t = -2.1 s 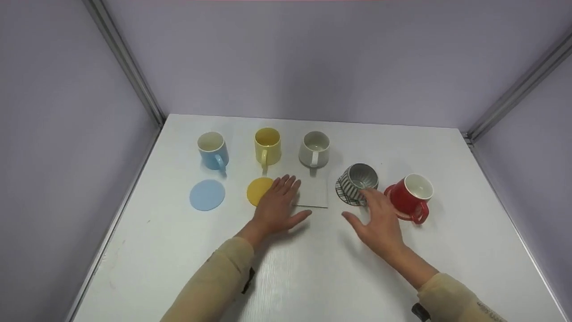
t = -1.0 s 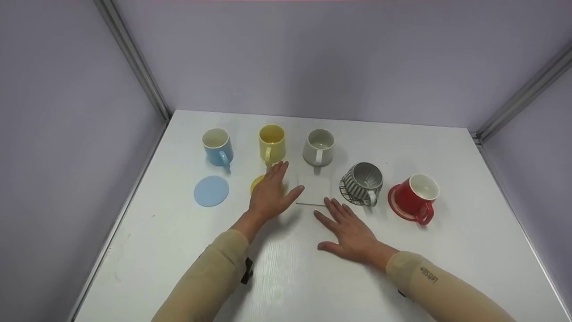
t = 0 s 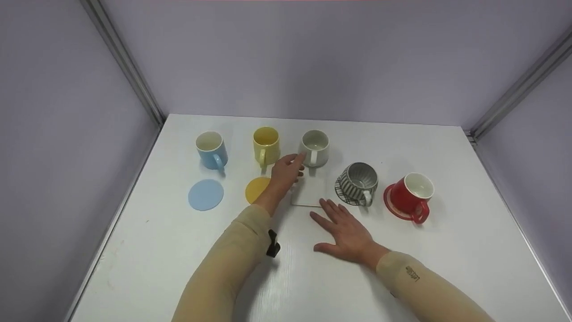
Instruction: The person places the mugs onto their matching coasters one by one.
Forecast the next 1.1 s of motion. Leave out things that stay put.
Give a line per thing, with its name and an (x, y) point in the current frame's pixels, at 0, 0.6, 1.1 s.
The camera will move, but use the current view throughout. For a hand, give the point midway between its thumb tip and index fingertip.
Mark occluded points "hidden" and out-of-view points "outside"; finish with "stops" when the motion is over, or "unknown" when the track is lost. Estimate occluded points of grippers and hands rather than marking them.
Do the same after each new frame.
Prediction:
left hand: (301, 155) (311, 159) (313, 159)

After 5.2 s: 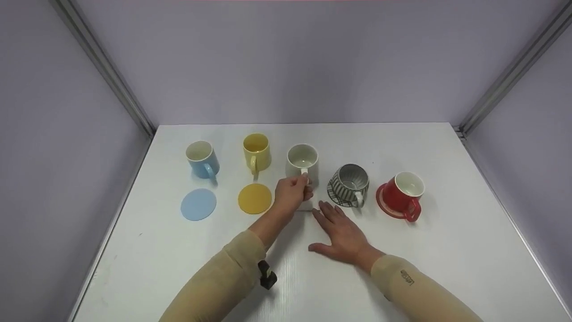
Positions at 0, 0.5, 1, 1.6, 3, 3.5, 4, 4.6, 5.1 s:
white mug: (302, 164) (299, 171) (299, 176) (298, 180) (300, 183) stops
left hand: (308, 180) (305, 189) (305, 194) (304, 197) (306, 202) stops

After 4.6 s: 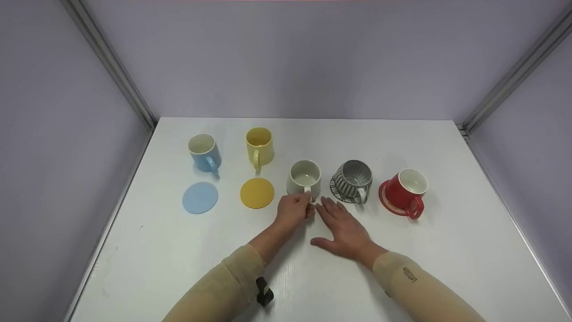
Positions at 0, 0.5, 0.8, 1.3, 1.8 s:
left hand: (311, 199) (311, 198) (311, 199) (309, 199) (289, 194)

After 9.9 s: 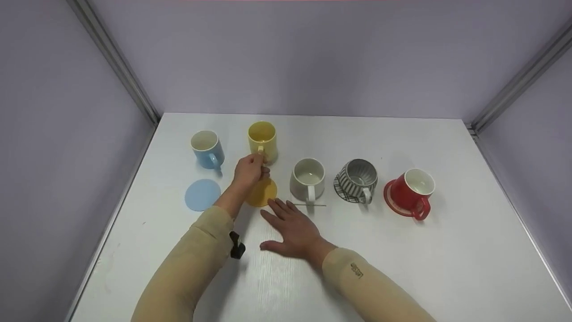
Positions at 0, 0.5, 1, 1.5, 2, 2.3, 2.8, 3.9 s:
yellow mug: (263, 141) (262, 143) (260, 147) (260, 153) (258, 161) (256, 164) (255, 169) (254, 175)
left hand: (262, 159) (261, 159) (261, 166) (259, 174) (258, 183) (257, 186) (253, 191) (254, 196)

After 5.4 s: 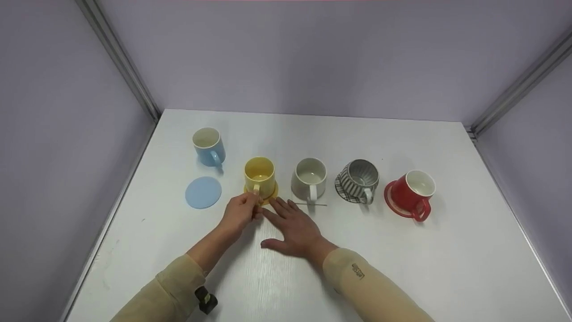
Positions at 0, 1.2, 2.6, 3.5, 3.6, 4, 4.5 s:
left hand: (258, 199) (255, 202) (245, 195) (205, 169) (203, 168) (200, 160) (202, 157)

